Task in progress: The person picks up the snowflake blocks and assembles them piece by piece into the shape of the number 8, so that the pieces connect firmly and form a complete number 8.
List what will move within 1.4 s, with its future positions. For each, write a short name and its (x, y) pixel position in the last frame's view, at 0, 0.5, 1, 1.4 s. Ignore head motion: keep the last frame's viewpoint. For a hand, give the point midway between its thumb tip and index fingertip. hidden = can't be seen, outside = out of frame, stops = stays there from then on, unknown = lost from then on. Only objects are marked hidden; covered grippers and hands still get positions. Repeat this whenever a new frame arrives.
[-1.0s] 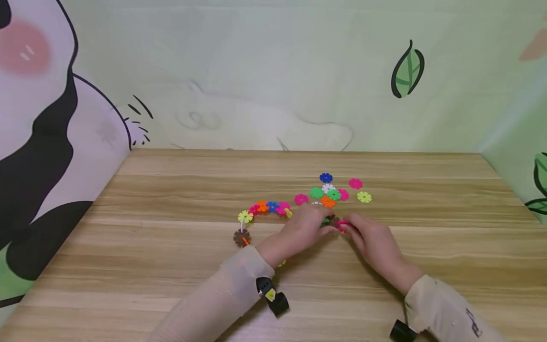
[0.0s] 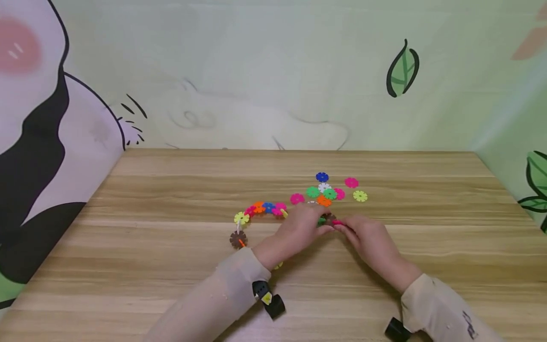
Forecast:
multicolored snowflake block assembly: (275, 222) (282, 240) (283, 243) hidden
pink snowflake block: (337, 222) (341, 215) (324, 199) hidden
left hand: (325, 219) (320, 218) (309, 200) unknown
right hand: (328, 223) (333, 214) (317, 199) unknown

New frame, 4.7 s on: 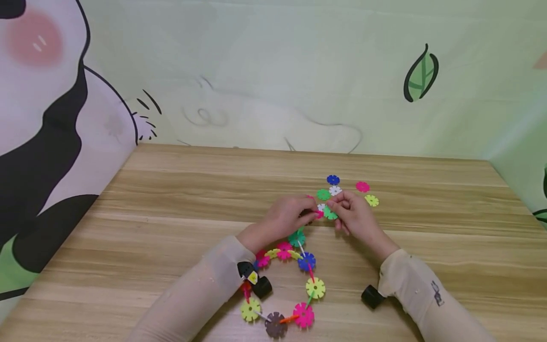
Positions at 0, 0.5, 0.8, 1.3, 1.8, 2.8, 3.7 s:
right hand: (322, 203) (322, 203) (318, 204) (317, 196) (330, 199) (330, 213) unknown

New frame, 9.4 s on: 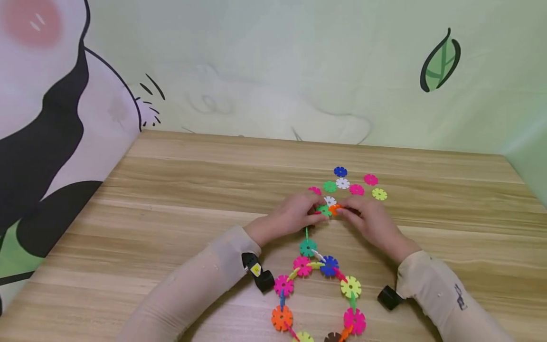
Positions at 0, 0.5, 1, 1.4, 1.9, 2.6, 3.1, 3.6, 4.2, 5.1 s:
green snowflake block: (324, 211) (324, 211) (324, 210) (320, 211) (318, 210) (314, 211) (312, 211) (313, 212) hidden hidden
orange snowflake block: (335, 209) (336, 210) (336, 209) (333, 211) (332, 212) (327, 213) (326, 214) (327, 212) (328, 212) (318, 215)
yellow snowflake block: (379, 194) (379, 194) (379, 194) (379, 194) (379, 195) (380, 196) (363, 200) (339, 211) (335, 215) (331, 215)
right hand: (328, 208) (327, 210) (328, 211) (344, 199) (361, 195) (367, 194) (354, 197) (332, 206) (329, 205) (330, 198)

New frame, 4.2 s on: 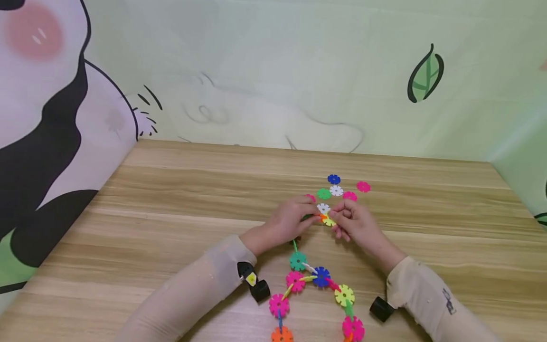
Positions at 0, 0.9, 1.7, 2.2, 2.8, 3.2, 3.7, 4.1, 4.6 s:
orange snowflake block: (322, 218) (313, 221) stops
pink snowflake block: (350, 197) hidden (349, 197) (355, 200) (341, 212) (323, 216) (329, 214) (334, 213) (341, 211)
left hand: (315, 215) (317, 218) (315, 217) (314, 212) (304, 220) (296, 227) (301, 226) (299, 226) (317, 218)
right hand: (323, 211) (324, 204) (341, 194) (348, 196) (329, 205) (309, 215) (309, 217) (313, 210) (331, 210)

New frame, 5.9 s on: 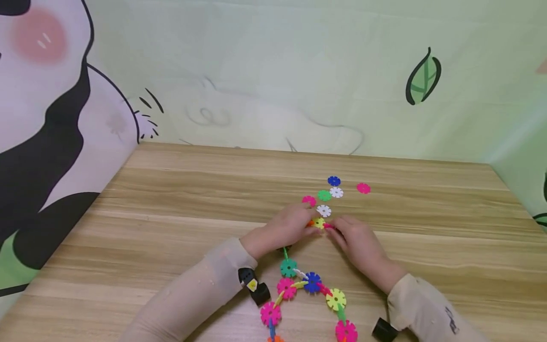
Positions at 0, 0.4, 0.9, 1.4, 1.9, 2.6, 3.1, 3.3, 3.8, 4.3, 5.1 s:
multicolored snowflake block assembly: (300, 283) (303, 284) (313, 281) stops
yellow snowflake block: (319, 223) (317, 218) (304, 214) (304, 218) (303, 219) hidden hidden hidden hidden hidden hidden
pink snowflake block: (329, 226) (327, 220) (317, 217) (314, 220) (314, 221) (314, 221) (316, 218) (316, 217) (310, 217) stops
white snowflake block: (324, 211) (324, 211) (324, 211) (322, 210) (327, 211) (324, 222) (323, 221) stops
left hand: (314, 224) (313, 218) (308, 215) (308, 218) (308, 218) (307, 216) (309, 214) (309, 213) (313, 213) (314, 221) (314, 220)
right hand: (319, 224) (319, 219) (313, 215) (316, 207) (319, 206) (318, 214) (316, 211) (314, 210) (316, 206) (328, 193) (331, 187)

